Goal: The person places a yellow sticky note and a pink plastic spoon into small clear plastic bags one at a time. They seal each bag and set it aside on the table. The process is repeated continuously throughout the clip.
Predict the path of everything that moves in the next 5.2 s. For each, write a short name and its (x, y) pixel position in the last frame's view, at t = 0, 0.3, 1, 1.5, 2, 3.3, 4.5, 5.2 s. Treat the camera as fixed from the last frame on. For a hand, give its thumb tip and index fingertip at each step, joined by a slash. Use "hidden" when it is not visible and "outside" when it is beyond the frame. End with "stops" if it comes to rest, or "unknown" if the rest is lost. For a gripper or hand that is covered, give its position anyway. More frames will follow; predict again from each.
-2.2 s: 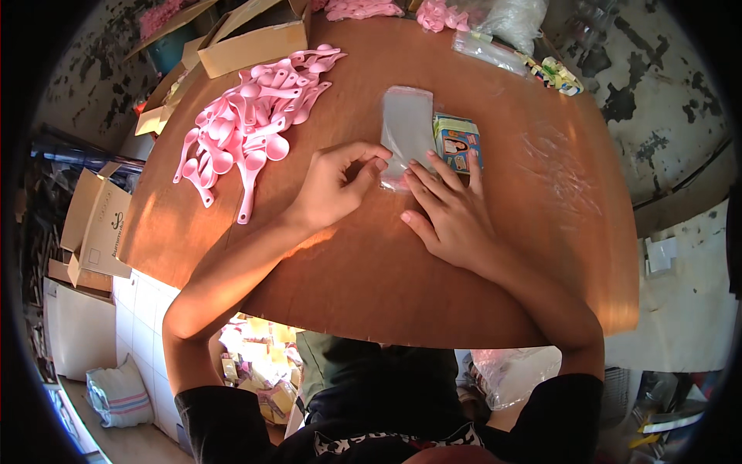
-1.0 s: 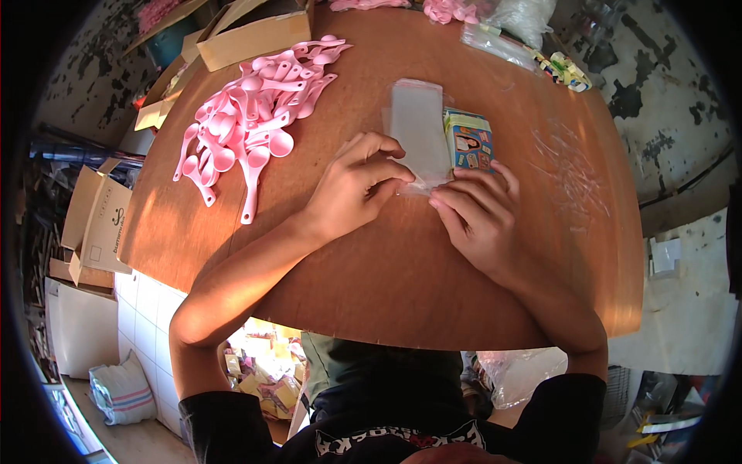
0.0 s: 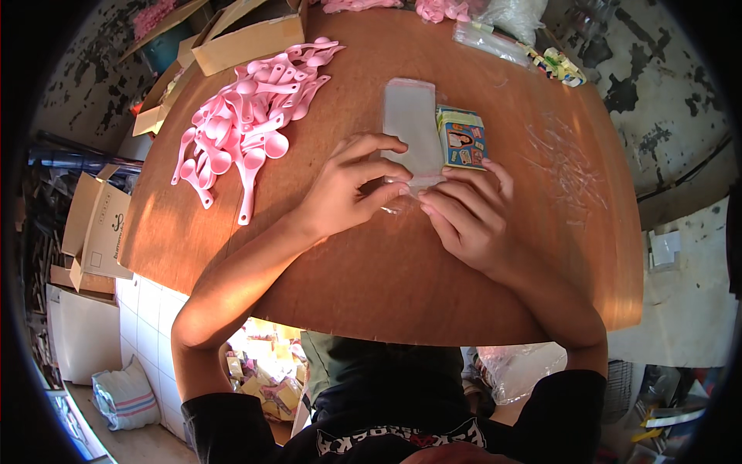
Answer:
small clear plastic bag: (406, 162) (374, 172) (417, 198) (409, 207) (407, 211) (404, 215) (417, 217) (406, 266)
yellow card with blue printed front: (464, 143) (463, 143) (460, 156) (433, 187) (407, 210) (401, 213) (398, 227) (384, 278)
left hand: (397, 185)/(401, 164) (376, 154)/(380, 145) (400, 194)/(402, 159) (409, 210)/(412, 154) (415, 214)/(416, 158) (415, 214)/(420, 175) (412, 230)/(427, 178) (416, 273)/(428, 265)
right hand: (437, 199)/(436, 190) (477, 169)/(473, 147) (506, 163)/(506, 148) (473, 179)/(473, 164) (452, 205)/(444, 192) (454, 211)/(443, 191) (473, 197)/(463, 171) (317, 120)/(299, 105)

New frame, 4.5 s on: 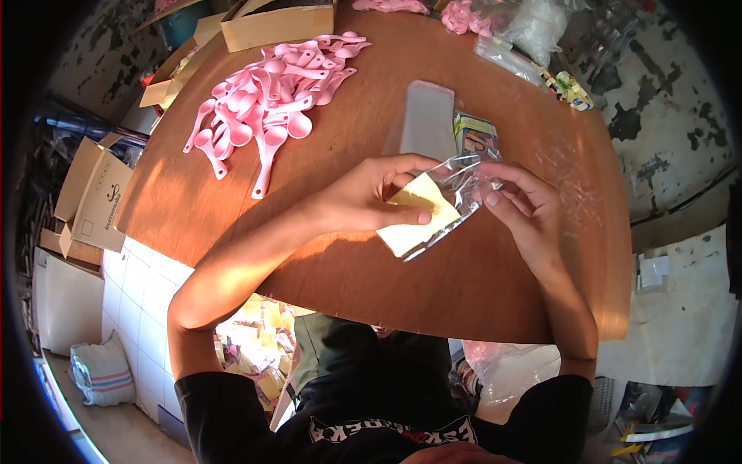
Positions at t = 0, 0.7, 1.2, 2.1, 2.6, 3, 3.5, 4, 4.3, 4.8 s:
small clear plastic bag: (434, 209) (417, 255) (420, 249) (411, 228) (417, 226) (508, 136) (416, 215) (393, 238) (391, 249) (411, 229)
yellow card with blue printed front: (415, 216) (396, 263) (397, 259) (394, 238) (398, 239) (485, 149) (399, 240) (374, 264) (372, 272) (382, 259)
pink plastic spoon: hidden hidden (306, 101) (487, 174) (455, 198) (526, 124) (409, 204) (396, 236) (397, 240) (400, 226)
left hand: (429, 219)/(445, 174) (428, 262)/(438, 256) (427, 256)/(439, 252) (430, 231)/(437, 220) (435, 229)/(444, 202) (419, 173)/(422, 126) (419, 178)/(437, 144) (425, 209)/(449, 173) (428, 223)/(447, 189) (424, 209)/(441, 174)
right hand: (488, 196)/(481, 171) (344, 106)/(329, 89) (334, 97)/(332, 89) (534, 146)/(519, 139) (483, 170)/(479, 165) (567, 106)/(560, 92) (470, 155)/(456, 146) (463, 179)/(465, 167) (461, 187)/(469, 187) (516, 161)/(513, 161)

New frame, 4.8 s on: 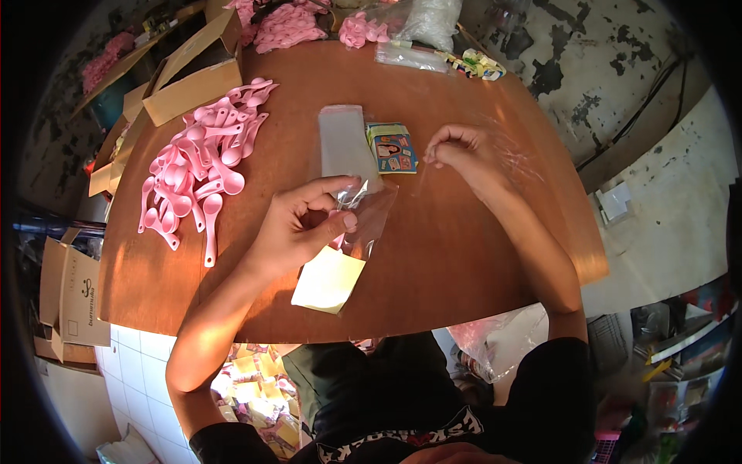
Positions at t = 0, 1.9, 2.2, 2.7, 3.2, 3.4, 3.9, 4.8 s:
small clear plastic bag: (345, 246) (349, 191) (349, 207) (351, 219) (354, 230) (353, 230) (326, 242) hidden
yellow card with blue printed front: (328, 280) (345, 220) (349, 225) (351, 233) (353, 240) (353, 242) (325, 257) hidden
pink plastic spoon: (335, 246) (335, 190) (341, 196) (341, 204) (343, 212) (342, 214) (312, 228) hidden
small clear plastic bag: hidden hidden hidden hidden hidden hidden (351, 148) (334, 202)
left hand: (351, 224)/(358, 188) (336, 184)/(343, 167) (331, 181)/(342, 167) (322, 182)/(338, 168) (320, 194)/(339, 182) (318, 196)/(336, 191) (315, 262)/(309, 218) (337, 326)/(352, 286)
right hand: (430, 152)/(428, 152) (376, 167)/(364, 161) (376, 177)/(371, 173) (377, 177)/(371, 167) (386, 194)/(373, 190) (386, 197)/(373, 193) (369, 217)/(372, 161) (356, 232)/(357, 226)

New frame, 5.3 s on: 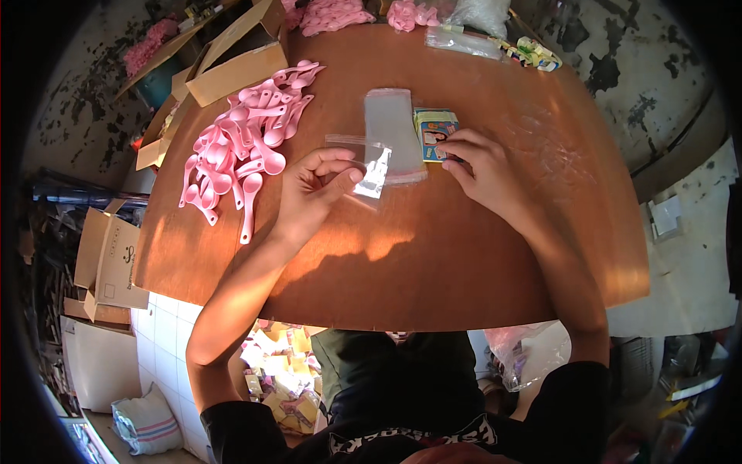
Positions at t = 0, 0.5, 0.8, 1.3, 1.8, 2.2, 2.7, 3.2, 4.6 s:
small clear plastic bag: (359, 169) (368, 176) (374, 191) (370, 197) (367, 210) (363, 220) (386, 170) (349, 160) (364, 204)
yellow card with blue printed front: (438, 136) (429, 141) (404, 163) (402, 173) (373, 208) (368, 221) (392, 172) (357, 167) (356, 197)
left hand: (356, 175)/(354, 156) (361, 178)/(360, 151) (377, 195)/(381, 166) (378, 199)/(384, 172) (380, 206)/(382, 174) (382, 206)/(383, 175) (367, 199)/(388, 178) (353, 173)/(367, 163) (374, 193)/(397, 166)
right hand: (452, 156)/(447, 144) (471, 137)/(470, 129) (443, 150)/(441, 141) (439, 154)/(439, 146) (402, 198)/(398, 184) (397, 211)/(385, 197) (431, 172)/(437, 157) (400, 201)/(397, 177) (389, 223)/(387, 212)

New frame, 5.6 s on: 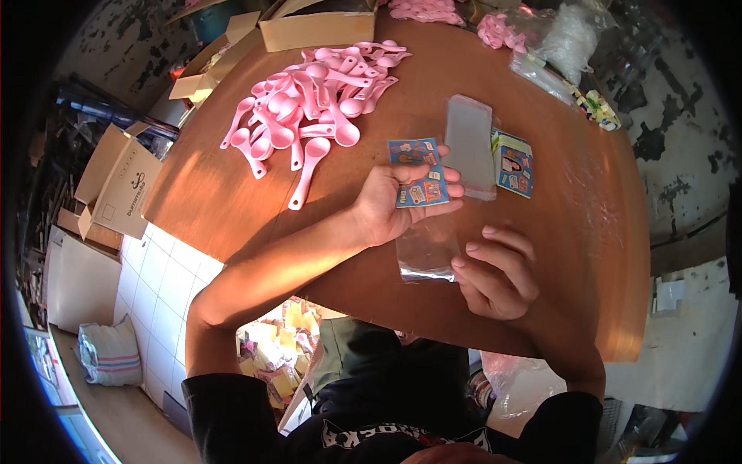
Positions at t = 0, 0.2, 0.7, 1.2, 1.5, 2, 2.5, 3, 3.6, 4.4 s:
small clear plastic bag: (421, 209) (424, 197) (429, 199) (416, 185) (415, 181) (416, 182) (410, 181) (397, 187) (406, 190) (418, 202)
yellow card with blue printed front: (417, 173) (416, 164) (418, 152) (405, 150) (399, 145) (397, 149) (395, 148) (388, 151) (397, 161) (406, 167)
pink plastic spoon: (307, 173) (307, 173) (310, 177) (426, 214) (444, 302) (441, 237) (452, 233) (440, 250) (449, 236) (449, 229)
left hand: (425, 159)/(445, 151) (423, 152)/(441, 153) (421, 152)/(440, 168) (410, 124)/(433, 148) (383, 110)/(410, 130) (376, 111)/(410, 133) (379, 114)/(409, 134) (372, 114)/(405, 138) (377, 120)/(417, 149) (378, 123)/(429, 155)
right hand: (464, 270)/(461, 269) (437, 261)/(425, 257) (315, 184)/(315, 187) (455, 228)/(453, 223) (488, 324)/(482, 329) (476, 284)/(466, 282) (478, 280)/(474, 281) (469, 279)/(466, 282) (475, 274)/(472, 278) (476, 267)/(472, 268)

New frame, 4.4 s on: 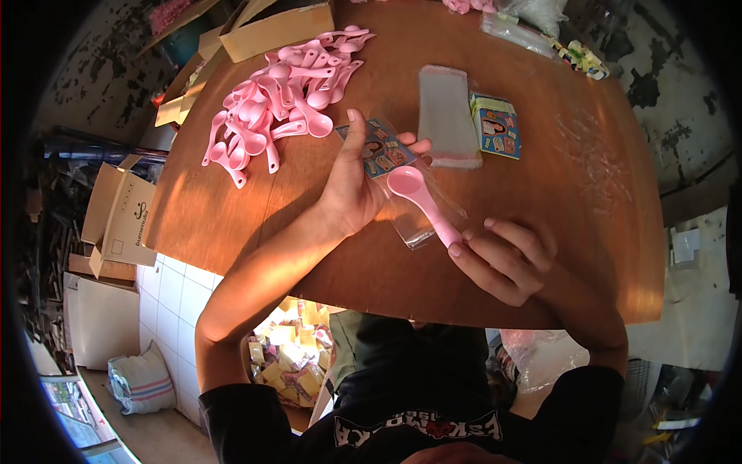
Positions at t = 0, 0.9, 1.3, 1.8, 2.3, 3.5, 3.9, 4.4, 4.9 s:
small clear plastic bag: (397, 182) (513, 118) (436, 199) (417, 246) (415, 253) (452, 153) (455, 148) (445, 177) (442, 188)
yellow card with blue printed front: (378, 148) (521, 164) (421, 237) (394, 270) (393, 274) (444, 189) (451, 174) (441, 198) (440, 214)
pink plastic spoon: (427, 205) (499, 132) (419, 205) (421, 236) (423, 241) (433, 156) (436, 144) (431, 161) (425, 177)
left hand: (340, 110)/(401, 132) (379, 120)/(379, 99) (390, 164)/(441, 138) (446, 203)/(459, 173) (447, 220)/(467, 185) (380, 145)/(411, 121) (444, 196)/(429, 116) (433, 164)/(440, 143) (409, 141)/(425, 131)
right hand: (465, 240)/(458, 243) (549, 81)/(531, 52) (482, 139)/(469, 121) (480, 185)/(483, 176) (482, 187)/(486, 184) (456, 117)/(449, 114) (461, 110)/(453, 104) (472, 142)/(462, 131) (474, 147)/(463, 136)

